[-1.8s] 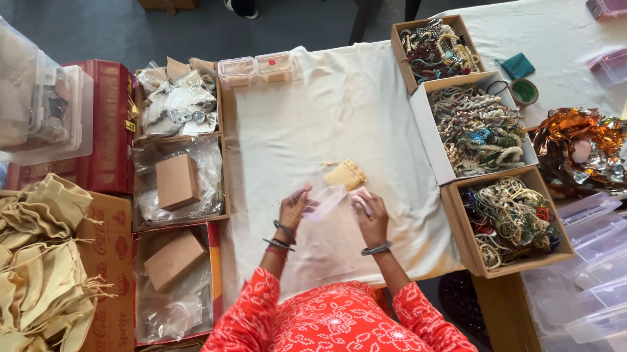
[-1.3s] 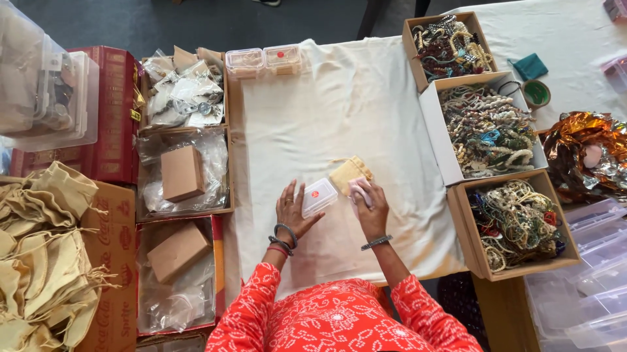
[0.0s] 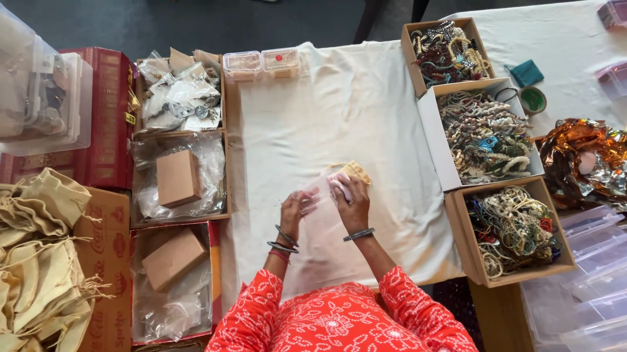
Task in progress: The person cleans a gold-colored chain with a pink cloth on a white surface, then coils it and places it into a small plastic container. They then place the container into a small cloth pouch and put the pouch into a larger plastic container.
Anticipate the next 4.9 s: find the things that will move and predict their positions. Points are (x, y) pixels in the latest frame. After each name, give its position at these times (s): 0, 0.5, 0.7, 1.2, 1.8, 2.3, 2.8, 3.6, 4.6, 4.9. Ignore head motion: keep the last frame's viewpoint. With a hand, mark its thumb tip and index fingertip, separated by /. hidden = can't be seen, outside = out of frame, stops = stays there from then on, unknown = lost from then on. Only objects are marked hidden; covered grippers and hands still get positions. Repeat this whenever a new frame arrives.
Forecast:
small clear plastic box with red dot: (318, 194) (315, 197) (322, 198) (318, 197) (312, 208) (312, 199) (312, 200) (306, 199) (310, 194) (310, 194)
pink cloth: (339, 184) (323, 189) (310, 200) (310, 213) (407, 194) stops
small beige drawstring pouch: (355, 175) (355, 175) (355, 175) (355, 175) (355, 175) (345, 177) (346, 180) (302, 201) stops
left hand: (300, 191)/(310, 194) (296, 191)/(315, 183) (292, 188)/(317, 186) (292, 187)/(301, 176) (281, 178)/(298, 176) (305, 215)/(291, 196) (307, 217)/(291, 194) (305, 217)/(288, 193) (306, 213)/(294, 196) (300, 209)/(295, 198)
right hand: (336, 188)/(339, 178) (320, 191)/(321, 177) (305, 213)/(301, 198) (302, 224)/(300, 209) (329, 209)/(330, 206) (351, 185)/(359, 173) (358, 179)/(366, 174) (317, 196)/(322, 190) (317, 208)/(316, 198) (317, 206)/(317, 198)

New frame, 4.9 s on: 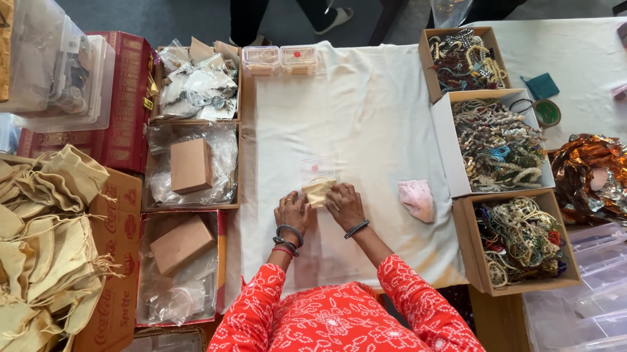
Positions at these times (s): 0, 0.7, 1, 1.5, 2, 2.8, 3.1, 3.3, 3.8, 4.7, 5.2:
left hand: (308, 205)/(304, 194) (315, 213)/(320, 196) (319, 214)/(318, 198) (315, 214)/(319, 197) (323, 210)/(320, 187) (323, 214)/(321, 190) (323, 215)/(321, 190) (323, 215)/(321, 190) (321, 219)/(321, 193) (304, 201)/(294, 187) (316, 214)/(303, 186)
right hand: (326, 204)/(327, 195) (335, 201)/(335, 196) (334, 199)/(335, 196) (324, 184)/(330, 179) (329, 197)/(324, 188) (333, 200)/(330, 188) (335, 195)/(332, 190) (352, 203)/(342, 196) (341, 206)/(333, 197) (333, 203)/(330, 187) (346, 203)/(347, 190)

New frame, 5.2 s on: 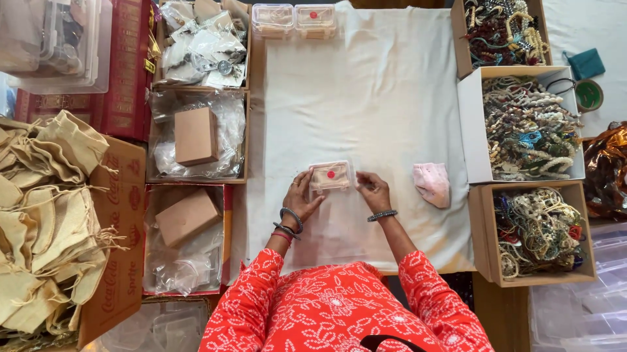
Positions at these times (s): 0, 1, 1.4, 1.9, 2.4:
right hand: (355, 186)/(357, 173) (356, 195)/(349, 184) (358, 193)/(356, 182) (346, 185)/(351, 166) (348, 179)/(352, 174)

